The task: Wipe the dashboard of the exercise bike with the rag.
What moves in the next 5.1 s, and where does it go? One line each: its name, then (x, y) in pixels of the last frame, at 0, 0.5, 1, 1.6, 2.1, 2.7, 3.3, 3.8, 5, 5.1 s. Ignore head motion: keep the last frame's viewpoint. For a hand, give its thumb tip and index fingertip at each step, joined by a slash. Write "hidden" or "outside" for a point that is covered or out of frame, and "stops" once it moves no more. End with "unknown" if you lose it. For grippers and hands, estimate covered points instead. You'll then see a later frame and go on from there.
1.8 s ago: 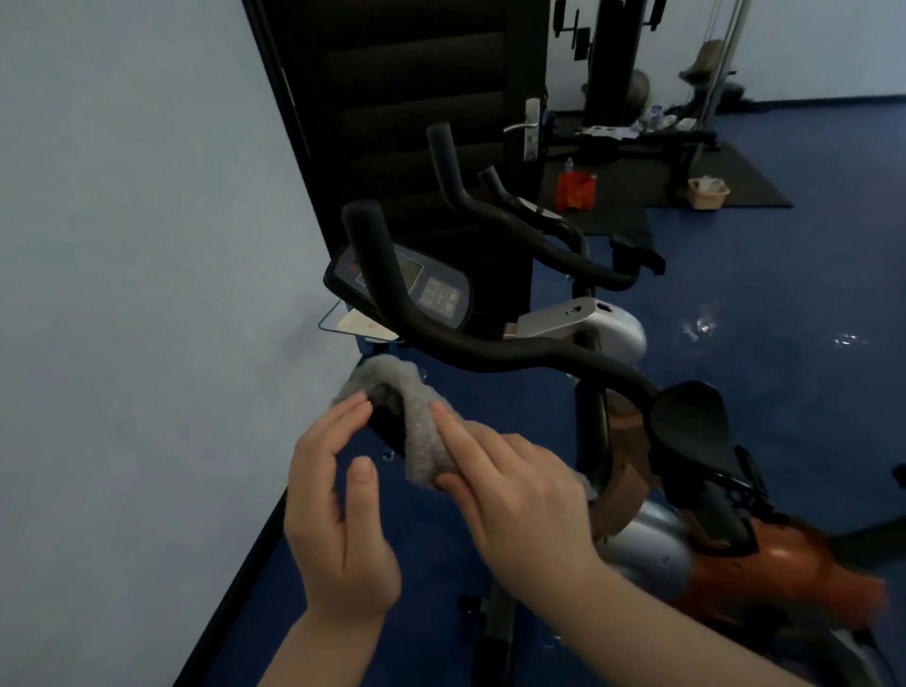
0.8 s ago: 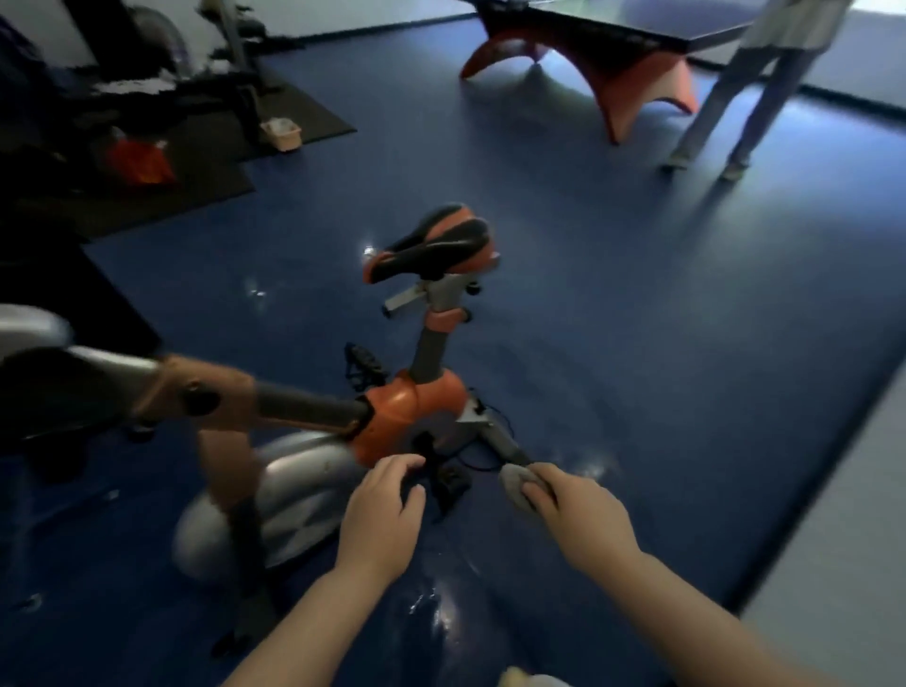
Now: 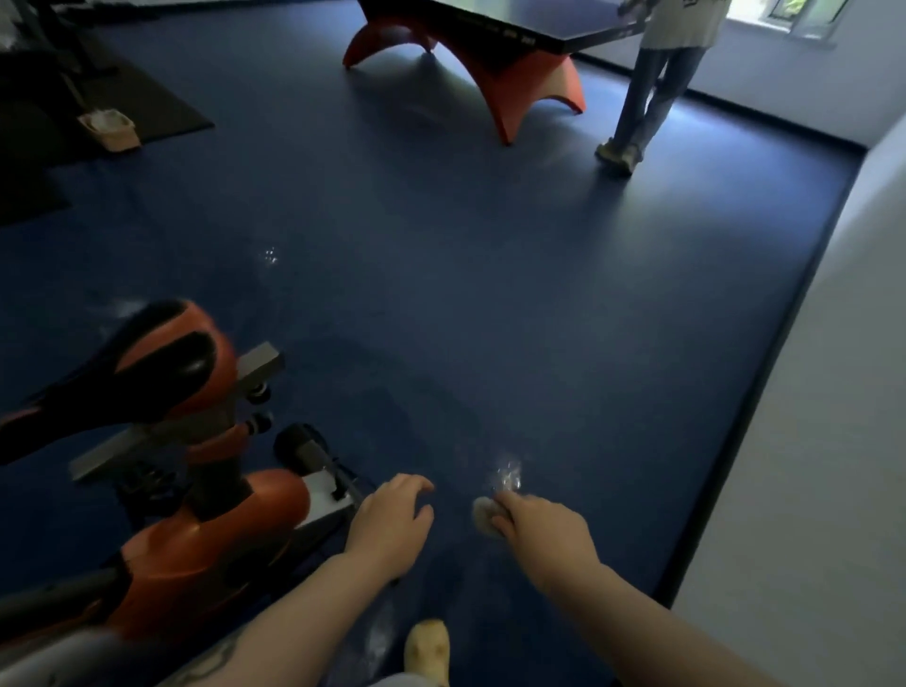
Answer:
gray rag: (487, 514) (511, 352) (441, 271) (331, 211) (228, 207) (55, 229) outside outside outside outside
left hand: (427, 499)/(431, 481) (451, 350)/(450, 345) (393, 320)/(389, 318) (295, 242)/(290, 243) (235, 245)/(227, 249) (53, 268)/(43, 279) outside outside outside outside
right hand: (500, 511)/(500, 508) (528, 350)/(520, 345) (449, 264)/(445, 264) (333, 204)/(333, 208) (226, 200)/(223, 205) (47, 222)/(47, 231) outside outside outside outside

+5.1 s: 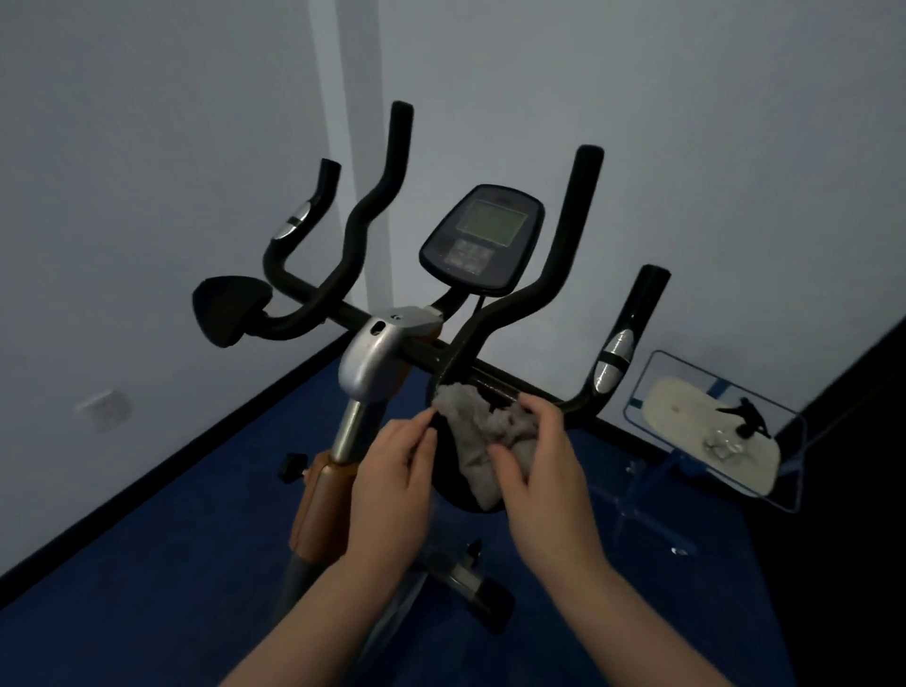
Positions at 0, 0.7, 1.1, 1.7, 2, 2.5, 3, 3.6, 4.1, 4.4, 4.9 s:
gray rag: (481, 436) (467, 427) (475, 438) (444, 433) (452, 439) (454, 447) (468, 480) (518, 407) (489, 396) (476, 390) (564, 374)
left hand: (431, 433)/(449, 408) (432, 433)/(453, 421) (430, 434)/(446, 420) (402, 424)/(437, 419) (404, 422)/(437, 419) (405, 421)/(437, 418) (428, 414)/(447, 411) (449, 385)/(459, 386) (445, 387)/(454, 397) (451, 387)/(460, 393) (522, 373)/(532, 360)
right hand: (492, 441)/(508, 397) (483, 406)/(494, 398) (494, 437)/(498, 420) (457, 455)/(453, 436) (465, 456)/(459, 439) (460, 446)/(456, 427) (463, 518)/(452, 505) (515, 407)/(509, 389) (481, 394)/(483, 392) (472, 364)/(469, 371) (532, 421)/(526, 400)

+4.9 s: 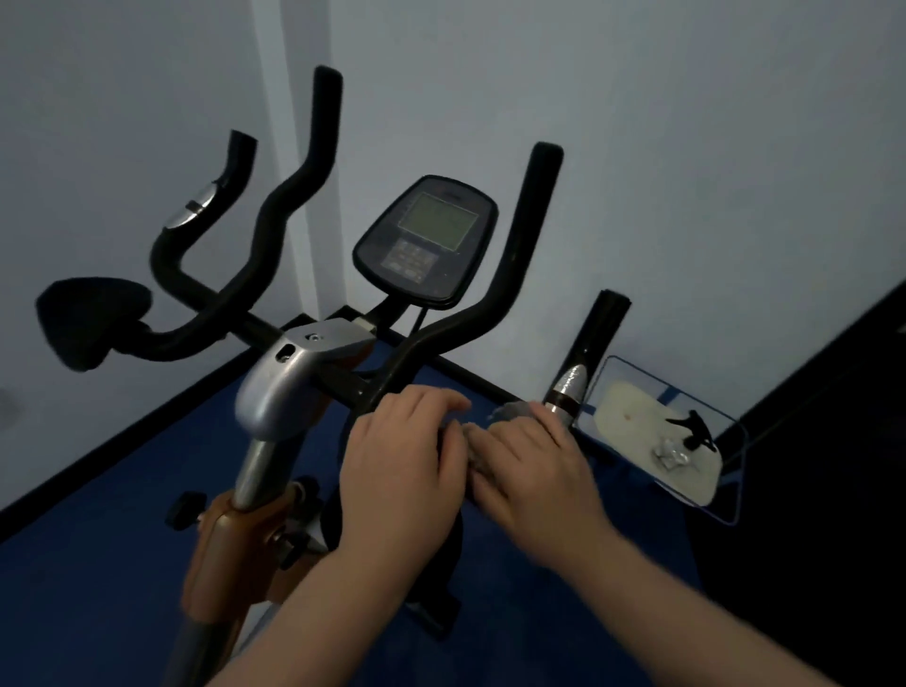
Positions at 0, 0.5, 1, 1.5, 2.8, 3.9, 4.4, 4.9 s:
gray rag: (507, 416) (564, 365) (568, 335) (585, 294) (496, 449) (402, 424) (323, 370) (320, 376)
left hand: (453, 424)/(467, 406) (505, 403)/(504, 411) (572, 396)/(554, 410) (570, 407)/(554, 420) (431, 438)/(438, 442) (341, 458)/(331, 449) (352, 445)/(338, 453) (352, 450)/(334, 471)
right hand: (466, 474)/(462, 445) (573, 361)/(549, 348) (577, 303)/(573, 311) (593, 257)/(583, 270) (501, 481)/(486, 425) (399, 431)/(400, 416) (308, 350)/(330, 329) (327, 391)/(329, 378)

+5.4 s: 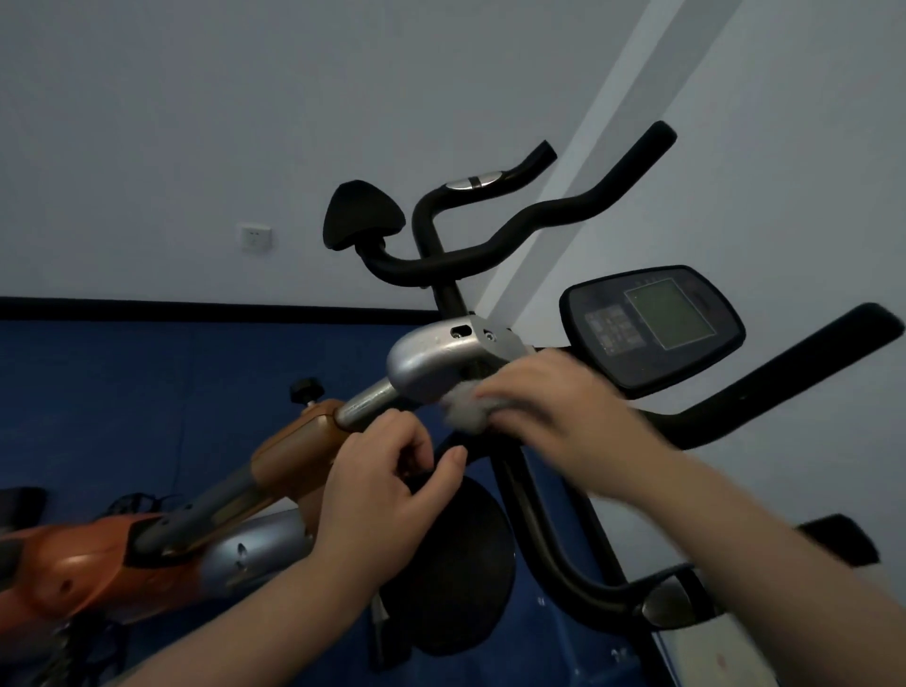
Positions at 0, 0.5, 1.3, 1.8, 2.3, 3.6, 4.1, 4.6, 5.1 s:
gray rag: (470, 407) (479, 421) (647, 386) (632, 398) (775, 391) (866, 353) (746, 386) (727, 356) (664, 383)
left hand: (458, 450)/(426, 469) (460, 452)/(426, 472) (544, 379)/(543, 395) (546, 403)/(567, 397) (575, 401)/(592, 401) (638, 410)/(672, 419) (608, 415)/(646, 414) (593, 412)/(631, 404) (555, 421)/(591, 371)
right hand: (495, 409)/(471, 391) (518, 436)/(487, 416) (644, 379)/(660, 366) (587, 400)/(602, 385) (769, 383)/(778, 377) (821, 357)/(886, 347) (724, 399)/(777, 371) (731, 358)/(741, 370) (695, 373)/(671, 397)

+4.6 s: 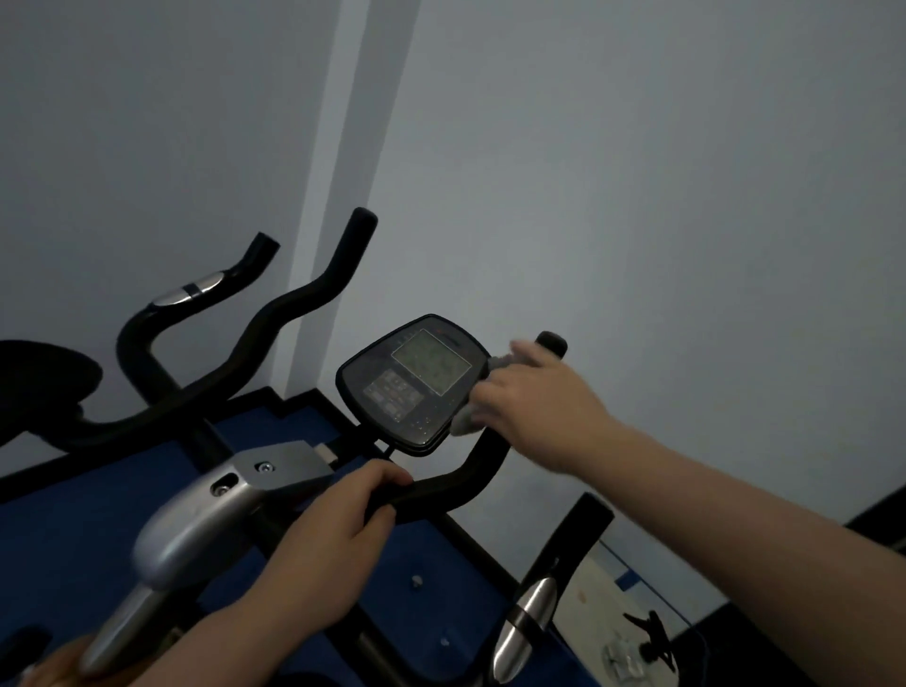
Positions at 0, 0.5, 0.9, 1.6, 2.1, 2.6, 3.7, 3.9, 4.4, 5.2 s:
gray rag: (478, 399) (441, 447) (376, 477) (292, 434) (166, 487) (253, 442) (375, 381) (439, 395) (398, 394) (458, 398)
left hand: (392, 507)/(419, 486) (357, 542)/(374, 474) (274, 558)/(300, 550) (140, 564)/(155, 544) (107, 529)/(122, 511) (197, 465)/(218, 444) (303, 421)/(307, 420) (299, 425)/(308, 427) (299, 423)/(311, 428) (286, 424)/(298, 431)
right hand: (481, 401)/(491, 406) (458, 433)/(452, 454) (393, 465)/(386, 473) (289, 419)/(282, 405) (145, 515)/(127, 470) (249, 463)/(272, 442) (329, 417)/(329, 373) (400, 421)/(419, 371) (353, 428)/(373, 374) (398, 423)/(443, 372)

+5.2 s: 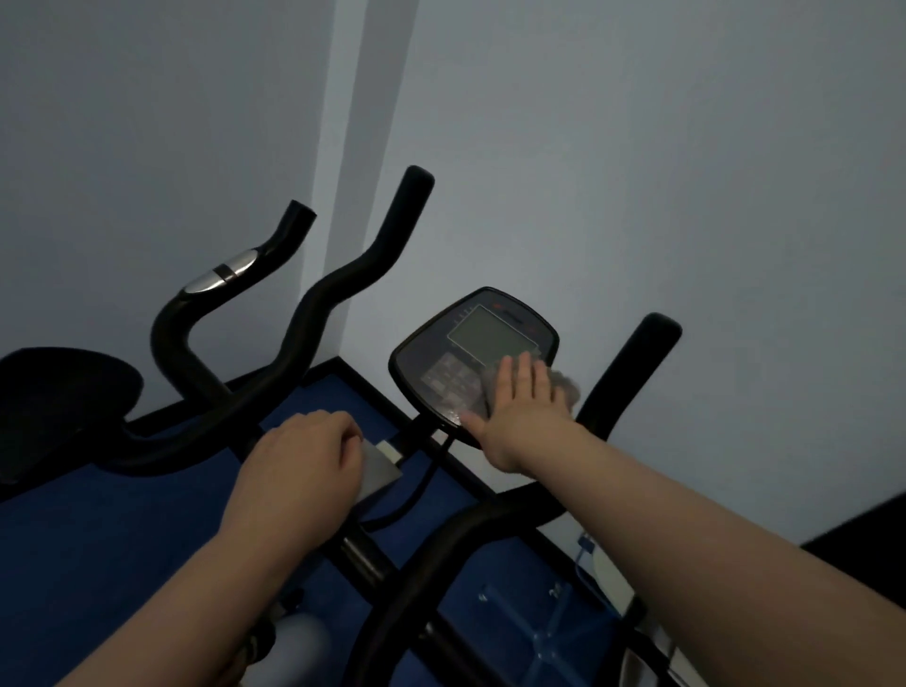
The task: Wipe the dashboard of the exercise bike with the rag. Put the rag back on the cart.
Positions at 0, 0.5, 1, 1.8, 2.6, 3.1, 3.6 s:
gray rag: (527, 384) (433, 353) (471, 329) (616, 515) outside (701, 664) (637, 573)
left hand: (351, 426)/(362, 431) (346, 422)/(360, 433) (342, 423)/(356, 431) (474, 485)/(507, 492) outside (665, 607)/(661, 618) (620, 562)/(619, 563)
right hand: (462, 413)/(507, 354) (409, 382)/(400, 339) (426, 342)/(445, 299) (599, 521)/(609, 472) outside (704, 663)/(703, 659) (630, 581)/(639, 560)

